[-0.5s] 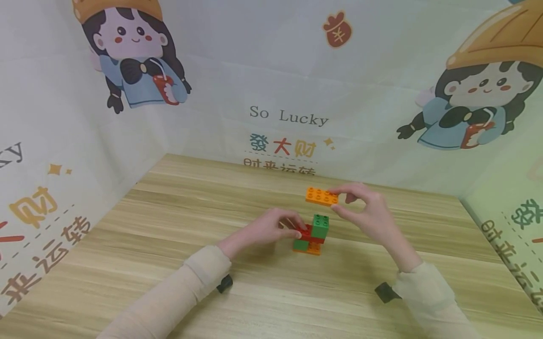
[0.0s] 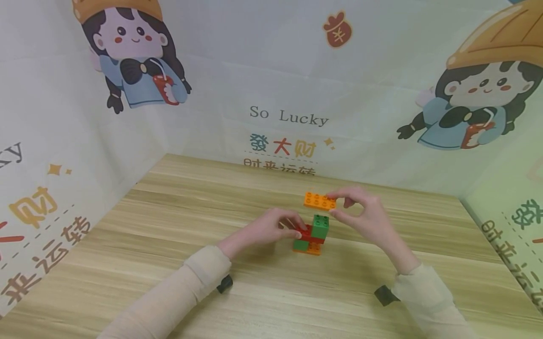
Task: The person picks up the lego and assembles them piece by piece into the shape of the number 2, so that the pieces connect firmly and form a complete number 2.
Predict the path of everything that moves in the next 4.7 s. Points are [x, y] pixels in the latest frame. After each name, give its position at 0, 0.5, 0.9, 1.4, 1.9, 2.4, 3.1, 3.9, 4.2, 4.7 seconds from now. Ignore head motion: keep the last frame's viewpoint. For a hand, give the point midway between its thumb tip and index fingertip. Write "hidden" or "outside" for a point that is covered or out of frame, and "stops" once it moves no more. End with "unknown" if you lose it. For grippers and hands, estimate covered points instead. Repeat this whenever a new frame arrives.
flat orange lego plate: [320, 202] [317, 207] [316, 210] [315, 214] stops
right hand: [318, 201] [316, 207] [315, 209] [315, 213] stops

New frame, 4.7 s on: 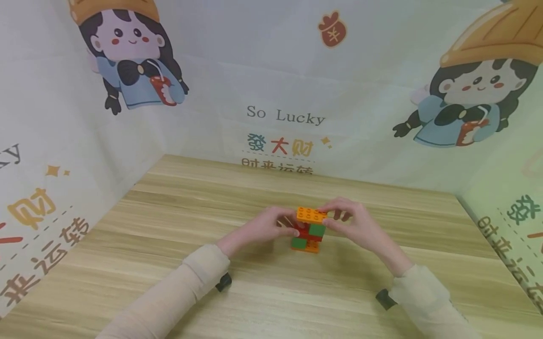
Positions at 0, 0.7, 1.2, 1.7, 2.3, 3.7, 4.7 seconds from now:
flat orange lego plate: [311, 215] [312, 214] [312, 209] [312, 205] [312, 201] [312, 196] [311, 196]
green, red and orange lego stack: [308, 236] [308, 236] [308, 233] [308, 230] [308, 228] [309, 222] [309, 220]
right hand: [310, 213] [310, 211] [311, 206] [311, 202] [309, 201] stops

